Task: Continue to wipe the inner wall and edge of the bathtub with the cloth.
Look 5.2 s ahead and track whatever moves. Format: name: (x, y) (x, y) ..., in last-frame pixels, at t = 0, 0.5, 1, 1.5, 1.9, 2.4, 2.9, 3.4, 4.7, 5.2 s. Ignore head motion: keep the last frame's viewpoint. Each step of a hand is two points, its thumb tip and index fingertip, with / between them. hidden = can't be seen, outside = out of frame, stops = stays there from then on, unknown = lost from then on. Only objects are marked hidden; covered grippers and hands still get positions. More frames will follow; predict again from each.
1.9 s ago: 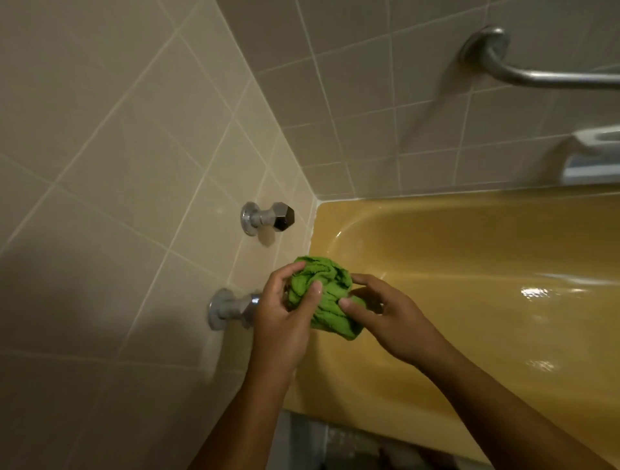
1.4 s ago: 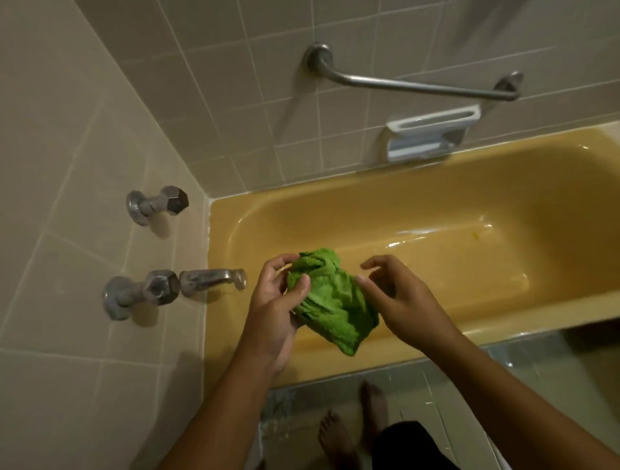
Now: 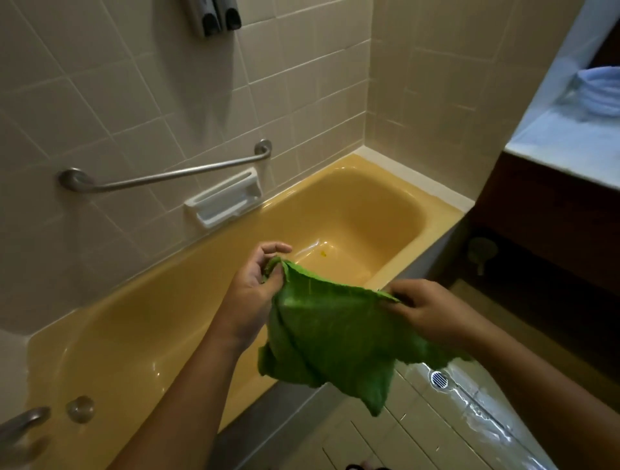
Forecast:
green cleaning cloth: (334, 331) (359, 303) (321, 276) (290, 249) (272, 258) (271, 255) (285, 248) (307, 241) (313, 255) (306, 252)
left hand: (284, 263)/(293, 253) (336, 255)/(334, 265) (268, 251)/(271, 251) (267, 229)/(270, 238) (268, 231)/(275, 234) (272, 232)/(272, 221) (276, 248)/(277, 245) (276, 230)/(273, 237) (286, 234)/(282, 219) (283, 242)/(286, 224)
right hand: (379, 300)/(378, 309) (393, 291)/(396, 301) (377, 243)/(370, 255) (315, 229)/(310, 233) (283, 248)/(291, 236) (262, 254)/(275, 230) (299, 223)/(289, 208) (338, 220)/(336, 217) (327, 245)/(357, 221) (333, 236)/(334, 231)

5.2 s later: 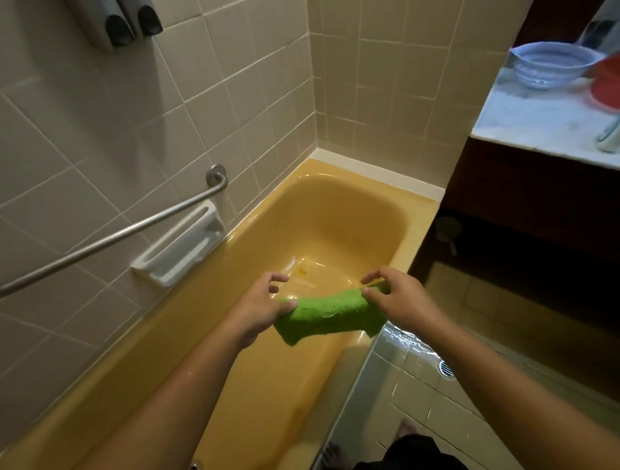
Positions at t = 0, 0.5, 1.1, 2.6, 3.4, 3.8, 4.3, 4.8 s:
green cleaning cloth: (331, 314) (338, 280) (346, 283) (408, 292) (438, 220) (403, 212) (395, 233) (392, 247)
left hand: (296, 306)/(292, 281) (285, 247)/(296, 247) (300, 242)/(297, 246) (399, 304)/(396, 258) (439, 229)/(433, 208) (399, 226)/(397, 210) (403, 244)/(395, 237) (385, 265)/(386, 270)
right hand: (361, 288)/(361, 281) (377, 247)/(382, 255) (397, 234)/(392, 240) (408, 298)/(397, 256) (444, 218)/(436, 209) (422, 214)/(410, 208) (399, 225)/(391, 230) (393, 240)/(384, 251)

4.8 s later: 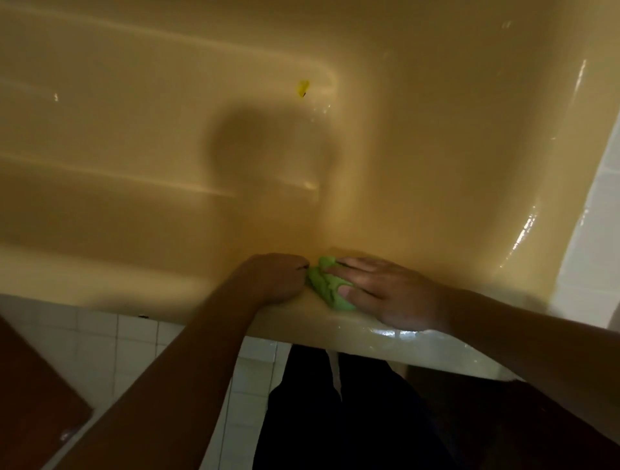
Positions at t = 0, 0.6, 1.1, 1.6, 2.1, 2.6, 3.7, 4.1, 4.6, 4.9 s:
green cleaning cloth: (331, 284) (323, 214) (298, 266) (295, 231) (233, 273) (283, 218) (198, 255) (237, 227) (158, 267) (222, 229)
left hand: (304, 266)/(309, 264) (290, 248)/(289, 239) (273, 247)/(273, 240) (264, 249)/(261, 244) (188, 261)/(188, 274) (183, 260)/(184, 270) (141, 243)/(144, 262) (136, 244)/(139, 263) (118, 236)/(122, 254) (114, 235)/(118, 254)
right hand: (343, 288)/(327, 263) (318, 224)/(318, 211) (310, 265)/(297, 255) (294, 231)/(297, 223) (248, 272)/(229, 261) (279, 220)/(284, 211) (205, 252)/(198, 241) (236, 224)/(235, 224) (168, 265)/(153, 252) (220, 225)/(221, 223)

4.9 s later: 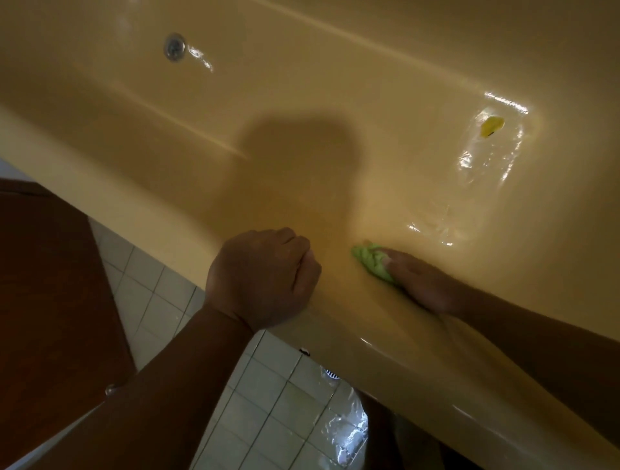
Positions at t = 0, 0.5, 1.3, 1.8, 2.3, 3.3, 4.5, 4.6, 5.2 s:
green cleaning cloth: (374, 261) (336, 273) (279, 245) (328, 212) (277, 224) (223, 214) (208, 184) (163, 191) (234, 187)
left hand: (306, 243)/(293, 263) (309, 262)/(289, 275) (236, 229)/(235, 228) (225, 222)/(222, 225) (210, 206)/(208, 217) (186, 180)/(179, 202) (142, 160)/(141, 183) (139, 158)/(136, 181) (133, 154)/(129, 179)
right hand: (382, 258)/(368, 251) (352, 275)/(331, 252) (292, 246)/(282, 228) (321, 209)/(333, 206) (284, 222)/(280, 213) (231, 215)/(225, 199) (205, 178)/(210, 177) (163, 188)/(167, 175) (218, 174)/(238, 181)

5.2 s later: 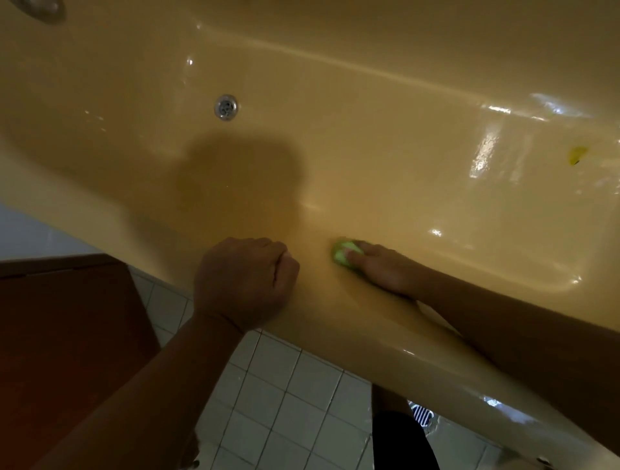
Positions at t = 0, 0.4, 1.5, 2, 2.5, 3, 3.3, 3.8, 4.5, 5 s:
green cleaning cloth: (347, 253) (344, 263) (279, 260) (331, 238) (315, 240) (250, 260) (313, 237) (297, 235) (280, 235) (293, 225)
left hand: (283, 247)/(269, 269) (271, 240)/(255, 265) (239, 230)/(224, 254) (230, 228)/(217, 254) (225, 223)/(210, 249) (198, 213)/(197, 240) (197, 208)/(193, 234) (194, 203)/(190, 232) (180, 200)/(179, 225) (166, 198)/(175, 214)
right hand: (339, 245)/(341, 243) (353, 260)/(337, 252) (282, 257)/(270, 244) (324, 229)/(334, 229) (317, 236)/(310, 233) (261, 263)/(249, 244) (301, 240)/(311, 235) (297, 200)/(286, 216) (270, 218)/(274, 219) (289, 217)/(295, 215)

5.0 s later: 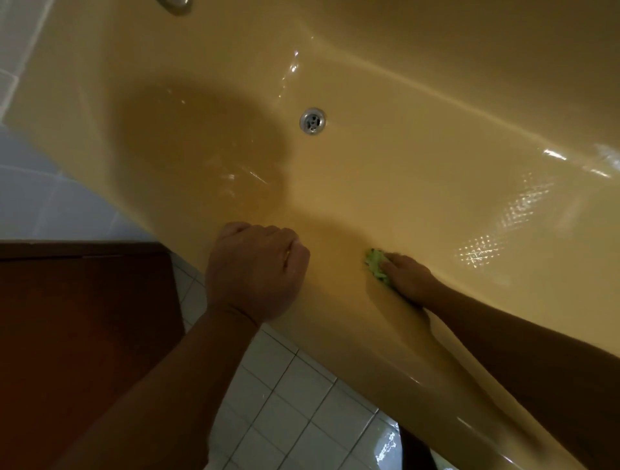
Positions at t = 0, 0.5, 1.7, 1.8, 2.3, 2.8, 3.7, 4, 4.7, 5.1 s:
green cleaning cloth: (378, 266) (337, 263) (262, 244) (286, 237) (227, 227) (256, 199) (222, 191) (243, 186) (199, 160) (230, 186)
left hand: (291, 238)/(288, 251) (277, 220)/(275, 236) (229, 209)/(228, 215) (225, 207)/(229, 212) (205, 188)/(201, 205) (188, 180)/(195, 187) (155, 153)/(165, 159) (146, 150)/(157, 153) (134, 135)/(147, 132) (133, 132)/(148, 132)
right hand: (379, 260)/(378, 254) (343, 259)/(331, 245) (263, 234)/(248, 212) (290, 232)/(281, 219) (227, 219)/(215, 192) (253, 194)/(258, 188) (223, 186)/(220, 176) (236, 177)/(249, 177) (189, 153)/(200, 149) (223, 176)/(235, 177)

